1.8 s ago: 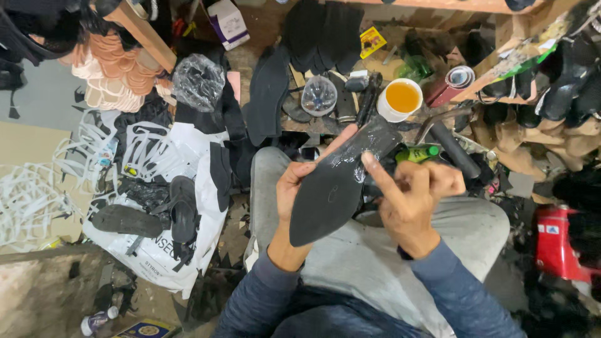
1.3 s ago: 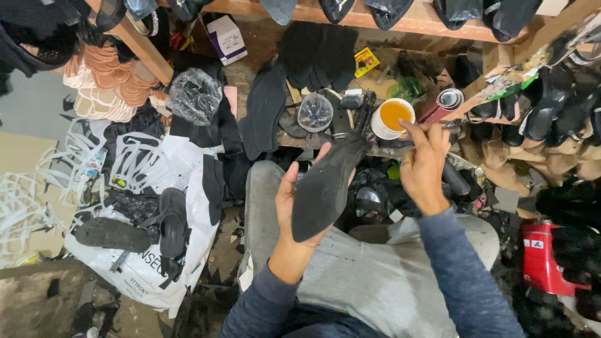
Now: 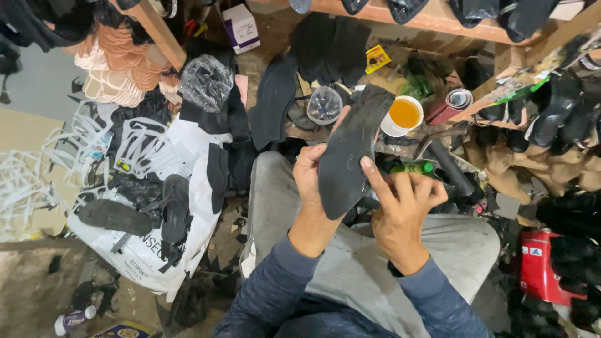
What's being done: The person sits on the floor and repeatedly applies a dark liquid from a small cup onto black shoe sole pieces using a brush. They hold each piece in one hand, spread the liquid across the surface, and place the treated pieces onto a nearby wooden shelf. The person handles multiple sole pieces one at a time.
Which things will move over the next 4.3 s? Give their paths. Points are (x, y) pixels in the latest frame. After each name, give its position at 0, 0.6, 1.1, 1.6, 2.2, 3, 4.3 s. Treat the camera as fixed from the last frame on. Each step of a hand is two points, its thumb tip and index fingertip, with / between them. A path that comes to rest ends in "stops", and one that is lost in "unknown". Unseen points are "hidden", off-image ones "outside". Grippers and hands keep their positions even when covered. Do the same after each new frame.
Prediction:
black shoe sole piece: (352, 153) (338, 143) (337, 193) (342, 197) (343, 180) (337, 183) (386, 204)
left hand: (319, 148)/(352, 108) (302, 158)/(314, 96) (314, 172)/(355, 152) (309, 187)/(350, 164) (313, 174)/(343, 163) (293, 149)/(348, 139) (345, 170)/(377, 164)
right hand: (389, 193)/(366, 159) (333, 240)/(376, 155) (399, 173)/(408, 128) (417, 165)/(398, 143) (384, 198)/(360, 172) (379, 200)/(339, 181) (402, 212)/(418, 186)

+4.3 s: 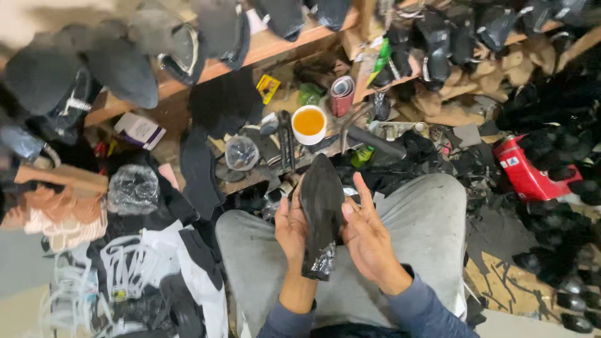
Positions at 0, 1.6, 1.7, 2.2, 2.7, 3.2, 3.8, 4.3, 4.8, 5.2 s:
black shoe sole piece: (321, 216) (418, 60) (418, 60) hidden hidden hidden hidden hidden hidden hidden
black shoe sole piece: (199, 174) (199, 174) (199, 174) (199, 174) (200, 159) (249, 218) (272, 200) (282, 185) (290, 175) (275, 179)
left hand: (283, 200)/(310, 178) (236, 255)/(237, 249) (235, 253)/(235, 245) (191, 218)/(184, 204) (217, 168)/(190, 164) (241, 211)/(248, 180) (257, 197)/(265, 161) (260, 183)/(271, 139) (269, 181)/(283, 153) (257, 182)/(281, 144)
right hand: (348, 211)/(356, 177) (407, 113)/(435, 95) (416, 128)/(442, 110) (438, 147)/(448, 122) (339, 168)/(332, 143) (335, 134)/(316, 121) (342, 152)/(322, 139) (328, 227)/(295, 205) (330, 216)/(288, 208) (329, 232)/(285, 223)

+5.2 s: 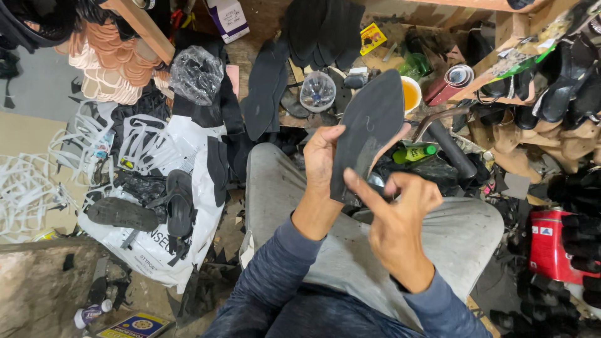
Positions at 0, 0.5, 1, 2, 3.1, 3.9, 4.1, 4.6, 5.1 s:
black shoe sole piece: (366, 136) (334, 139) (316, 181) (327, 187) (325, 168) (343, 146) (341, 144) (322, 160) (335, 184)
left hand: (336, 130)/(377, 104) (307, 117)/(332, 104) (327, 155)/(360, 129) (300, 160)/(355, 121) (298, 143)/(328, 112) (313, 138)/(340, 92) (310, 135)/(333, 92) (276, 133)/(302, 100) (309, 158)/(358, 131)
right hand: (380, 209)/(349, 182) (356, 222)/(375, 143) (400, 162)/(416, 119) (392, 182)/(370, 159) (417, 134)/(404, 121) (383, 189)/(356, 152) (369, 206)/(339, 175) (355, 219)/(360, 141) (404, 161)/(390, 129)

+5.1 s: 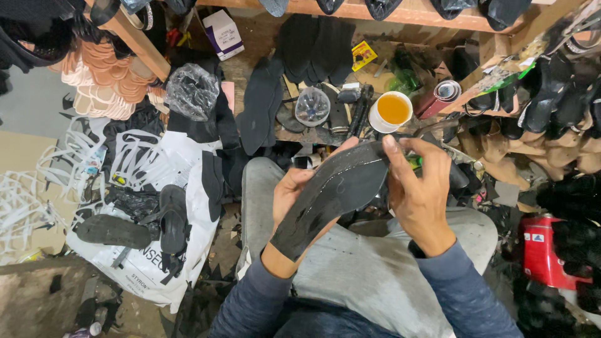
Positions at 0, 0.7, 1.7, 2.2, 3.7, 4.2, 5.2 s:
black shoe sole piece: (331, 195) (339, 185) (339, 182) (332, 193) (561, 101) (561, 101) hidden
black shoe sole piece: (260, 103) (260, 103) (260, 103) (260, 103) (260, 103) (260, 103) (264, 136)
left hand: (307, 172)/(355, 144) (307, 174)/(344, 140) (298, 149)/(346, 136) (309, 155)/(355, 142) unknown
right hand: (399, 172)/(386, 142) (392, 187)/(370, 165) (383, 193)/(340, 172) (388, 206)/(363, 183) (517, 137)/(552, 143) (498, 185)/(524, 168) (406, 141)/(400, 110)

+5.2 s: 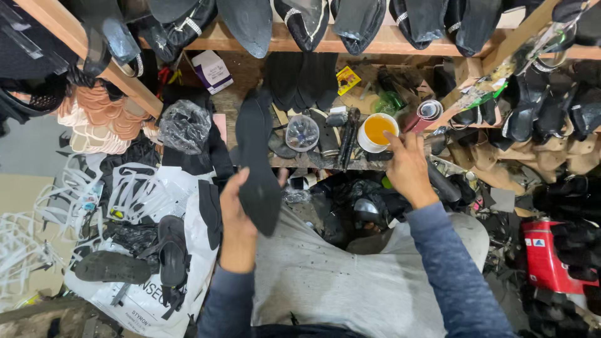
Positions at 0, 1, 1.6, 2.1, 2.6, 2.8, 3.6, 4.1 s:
black shoe sole piece: (257, 164) (344, 184) (343, 184) (324, 180) (327, 225) (324, 225) (328, 224) (317, 211)
left hand: (245, 172)/(256, 160) (315, 170)/(347, 136) (314, 173)/(342, 135) (288, 169)/(310, 135) (305, 209)/(336, 192) (304, 216)/(335, 195) (303, 221)/(334, 195) (301, 208)/(315, 183)
right hand: (396, 159)/(388, 129) (370, 220)/(360, 185) (380, 222)/(356, 190) (342, 258)/(326, 230) (374, 215)/(376, 165) (382, 202)/(377, 171) (387, 196)/(364, 177) (397, 152)/(382, 127)

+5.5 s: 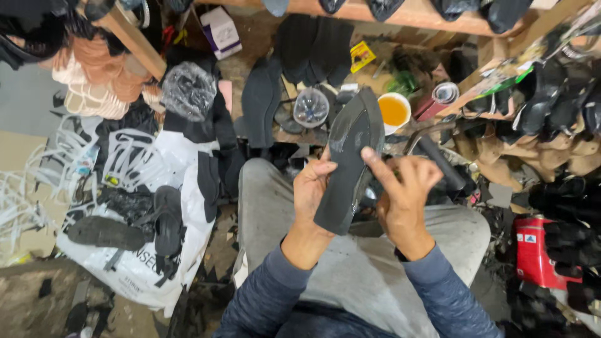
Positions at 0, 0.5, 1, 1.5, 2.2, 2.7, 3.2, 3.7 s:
black shoe sole piece: (350, 161) (336, 153) (317, 143) (322, 199) (327, 194) (333, 187) (318, 185) (332, 188)
left hand: (327, 165)/(345, 132) (318, 159)/(334, 125) (288, 145)/(303, 118) (300, 173)/(341, 146) (299, 176)/(344, 140) (304, 168)/(346, 132) (291, 162)/(324, 140) (313, 166)/(341, 139)
right hand: (389, 186)/(366, 156) (356, 229)/(323, 217) (344, 237)/(360, 173) (383, 176)/(398, 124) (376, 192)/(359, 177) (372, 203)/(349, 188) (411, 135)/(401, 113) (393, 181)/(374, 156)

